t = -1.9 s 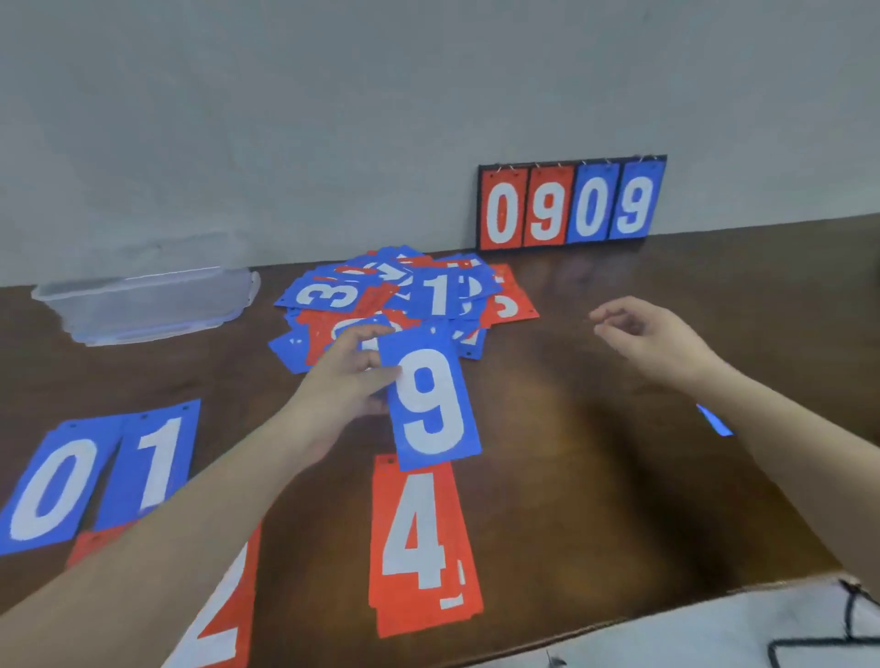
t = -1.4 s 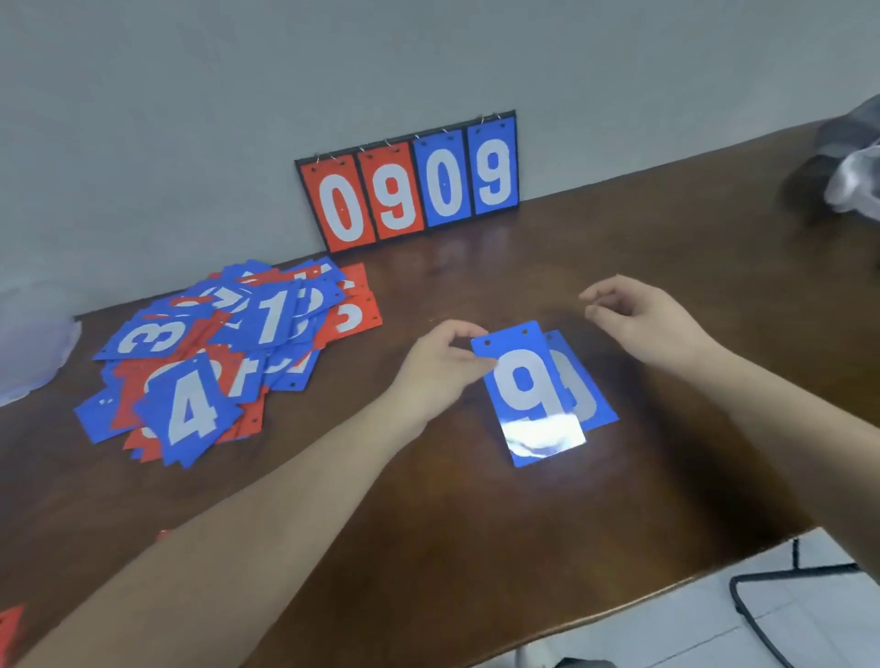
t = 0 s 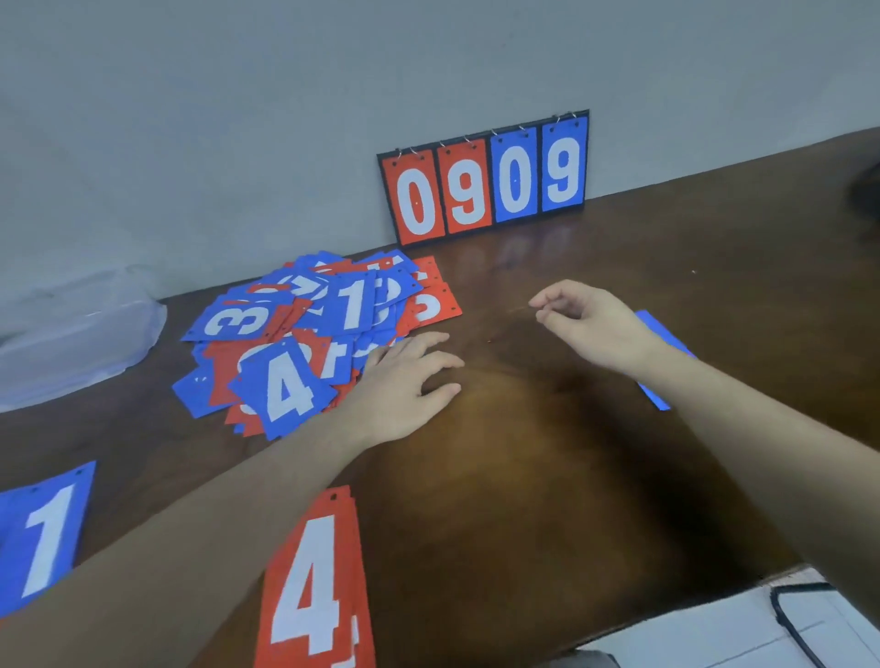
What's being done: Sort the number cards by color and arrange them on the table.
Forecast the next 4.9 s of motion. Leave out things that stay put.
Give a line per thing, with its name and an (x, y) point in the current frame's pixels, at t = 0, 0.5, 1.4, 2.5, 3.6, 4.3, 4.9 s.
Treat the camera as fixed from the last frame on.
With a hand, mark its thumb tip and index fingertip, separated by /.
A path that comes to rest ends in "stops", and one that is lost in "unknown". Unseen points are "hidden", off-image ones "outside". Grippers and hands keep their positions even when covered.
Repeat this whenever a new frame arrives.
blue 3 card: (236, 321) (236, 321) (244, 317) (228, 391) outside (68, 559) (228, 497)
blue 1 card: (348, 304) (348, 304) (352, 304) (367, 350) (54, 509) (45, 497) (45, 497)
left hand: (456, 380)/(464, 362) (266, 403)/(261, 374) (257, 321)/(226, 299) (238, 412)/(229, 371) outside (26, 542)/outside (208, 468)/(198, 421)
right hand: (539, 313)/(531, 309) (373, 340)/(364, 332) (329, 323)/(349, 282) (359, 374)/(367, 306) (58, 491)/(55, 435) (151, 413)/(140, 399) (268, 427)/(269, 381)

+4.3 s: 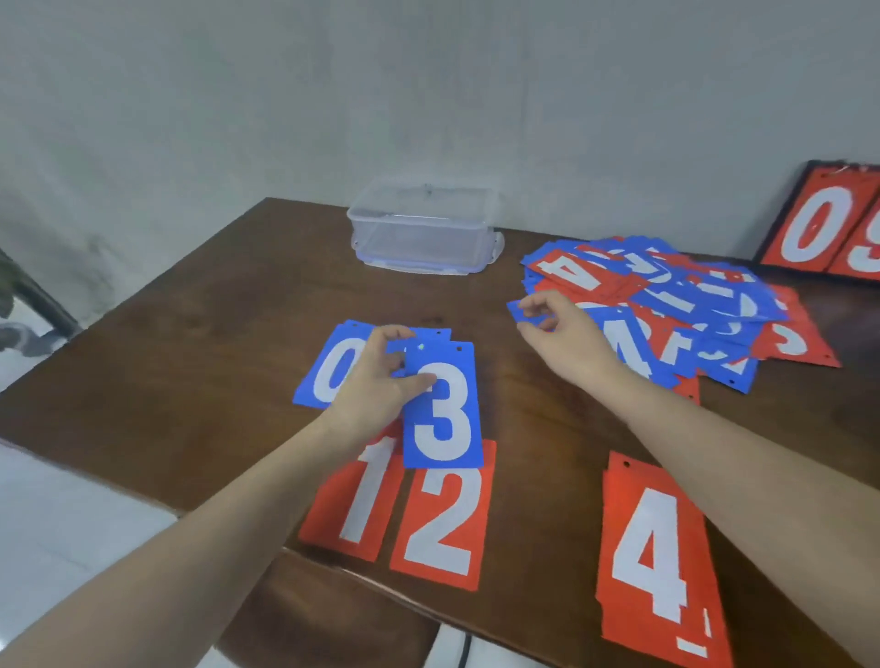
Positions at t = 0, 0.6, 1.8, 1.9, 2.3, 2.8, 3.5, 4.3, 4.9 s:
blue 3 card: (441, 405) (542, 420) (559, 420) stops
blue 4 card: (628, 347) (616, 342) (690, 335) (712, 341) (714, 340) (735, 331) (728, 330) (689, 387) (708, 410)
blue 4 card: hidden hidden (635, 330) (637, 331) (637, 334) (640, 326) (662, 361) (677, 392) hidden
left hand: (431, 377)/(413, 344) (540, 390)/(540, 346) (605, 324)/(605, 301) (614, 321)/(610, 300) (655, 347)/(634, 289) (633, 327)/(635, 271) (635, 298)/(639, 308) (665, 336)/(678, 335) unknown
right hand: (521, 323)/(519, 308) (605, 382)/(599, 340) (696, 357)/(688, 343) (708, 360)/(715, 353) (706, 360)/(727, 320) (742, 349)/(760, 323) (744, 339)/(743, 340) (711, 372)/(721, 353) (729, 391)/(733, 389)

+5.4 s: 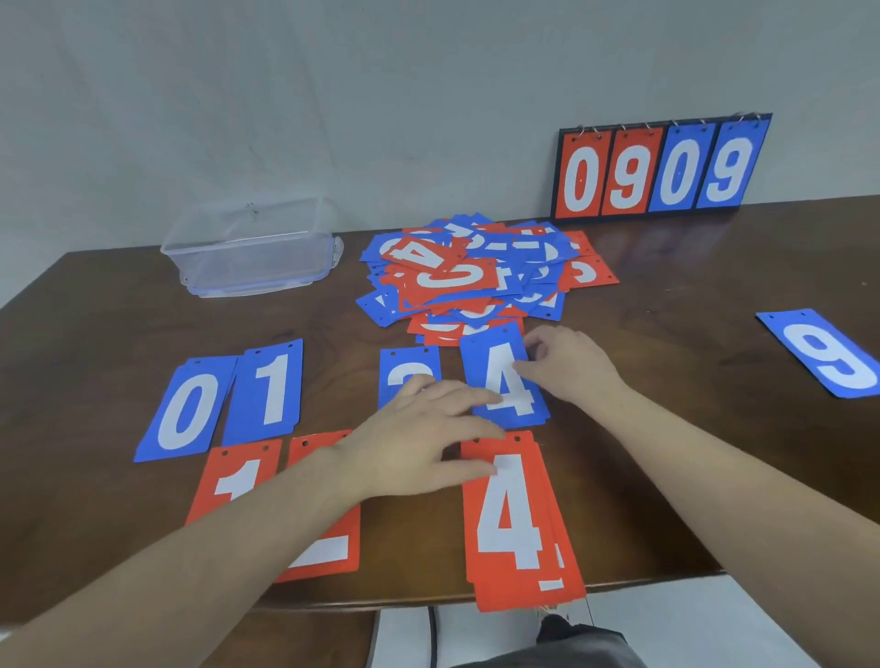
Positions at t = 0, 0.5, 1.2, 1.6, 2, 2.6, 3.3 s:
red 0 card: (448, 278) (448, 278) (462, 277) (464, 281) (477, 285) (476, 287) (489, 279)
blue 1 card: hidden (524, 240) (529, 236) (546, 247) (561, 249) (571, 244) (591, 246)
left hand: (492, 466)/(499, 438) (435, 333)/(440, 316) (475, 299)/(474, 281) (475, 297)/(472, 296) (497, 293)/(490, 279) (480, 301)/(478, 267) (501, 293)/(497, 251)
right hand: (514, 360)/(522, 346) (536, 319)/(536, 313) (522, 257)/(518, 243) (551, 258)/(563, 259) (561, 274)/(572, 260) (570, 276)/(577, 237) (596, 276)/(595, 271)

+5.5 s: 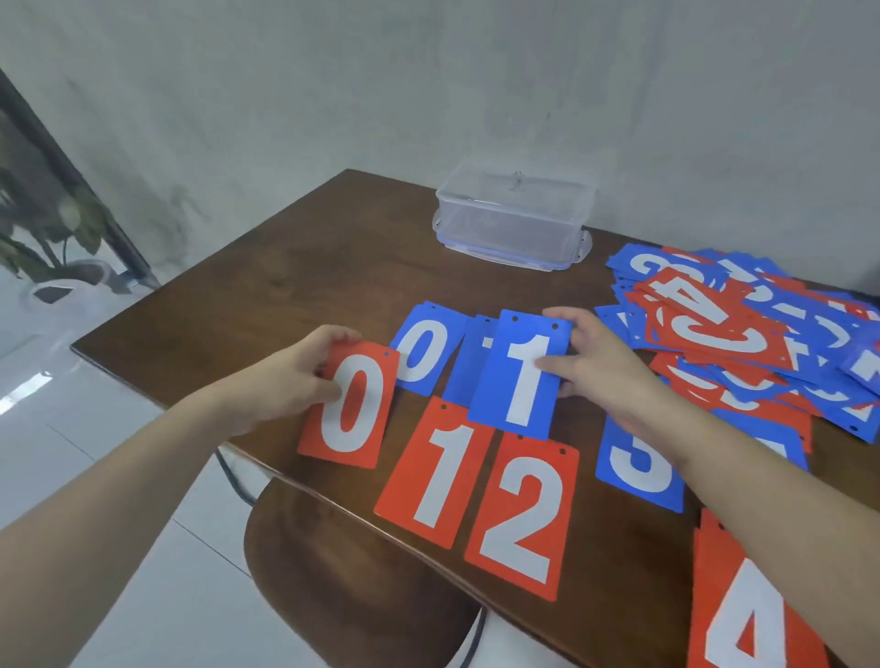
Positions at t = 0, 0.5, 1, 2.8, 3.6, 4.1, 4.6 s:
red 0 card: (351, 402) (351, 437) (366, 430) stops
blue 1 card: (521, 373) (490, 363) (505, 357) stops
red 4 card: (687, 298) (687, 298) (687, 298) hidden hidden (707, 325) (658, 347)
blue 2 card: (863, 364) (863, 364) (863, 364) outside outside outside outside
left hand: (348, 404)/(365, 340) (354, 423)/(361, 368) (445, 370)/(460, 353) unknown
right hand: (537, 361)/(542, 318) (508, 341)/(515, 305) (631, 339)/(631, 311) outside outside outside (879, 404)/outside

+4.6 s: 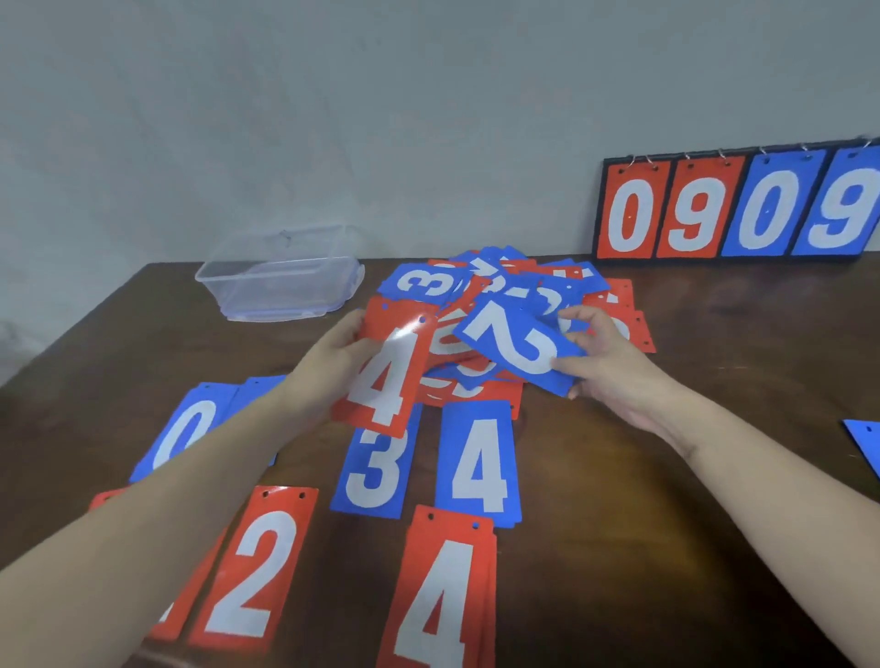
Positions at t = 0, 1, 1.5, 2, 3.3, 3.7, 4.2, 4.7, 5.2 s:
red 4 card: (386, 365) (89, 491) (169, 459) (267, 468) (443, 574) stops
blue 2 card: (518, 342) (276, 416) (326, 418) (327, 399) stops
red 0 card: (448, 337) (448, 337) (448, 337) (448, 337) (448, 337) (472, 336) (468, 337) (466, 332) (460, 335)
blue 2 card: hidden hidden hidden hidden (542, 300) (542, 300) (560, 315) (593, 316) (604, 322)
left hand: (381, 341)/(395, 323) (74, 469)/(42, 429) (156, 442)/(141, 397) (247, 430)/(250, 393) (445, 365)/(446, 344) (476, 341)/(474, 314) (475, 346)/(467, 320) (480, 344)/(467, 297) (458, 316)/(446, 282)
right hand: (544, 363)/(552, 319) (293, 378)/(297, 367) (330, 388)/(337, 370) (423, 368)/(415, 367) (601, 370)/(592, 364) (592, 326)/(582, 314) (582, 315)/(579, 305) (571, 331)/(605, 296) (596, 338)/(628, 291)

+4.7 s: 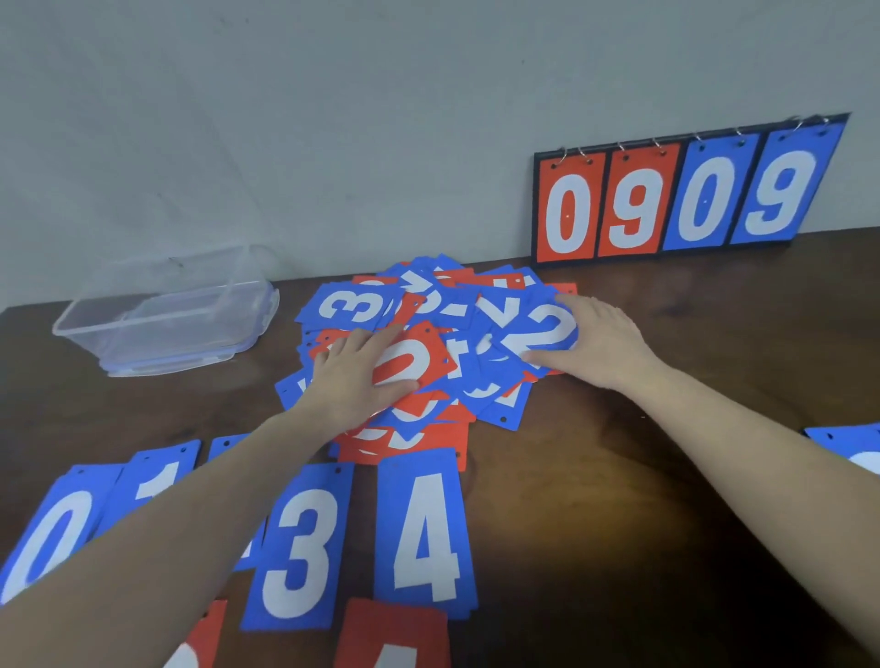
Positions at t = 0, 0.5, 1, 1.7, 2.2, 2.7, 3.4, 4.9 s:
red 0 card: (400, 364) (393, 369) (408, 379) (429, 407) (359, 481) (146, 563) outside outside
blue 2 card: (539, 331) (551, 335) (559, 359) (578, 394) (404, 430) (247, 518) (170, 567) (237, 486)
left hand: (417, 377)/(398, 321) (386, 350)/(369, 309) (412, 362)/(404, 331) (433, 390)/(416, 340) (359, 430)/(373, 428) (84, 569)/(119, 557) outside (375, 402)/(356, 367)
right hand: (517, 353)/(550, 305) (544, 357)/(574, 298) (536, 377)/(568, 310) (583, 403)/(585, 368) (403, 476)/(383, 395) (228, 522)/(200, 475) (124, 559)/(128, 482) (497, 357)/(485, 349)

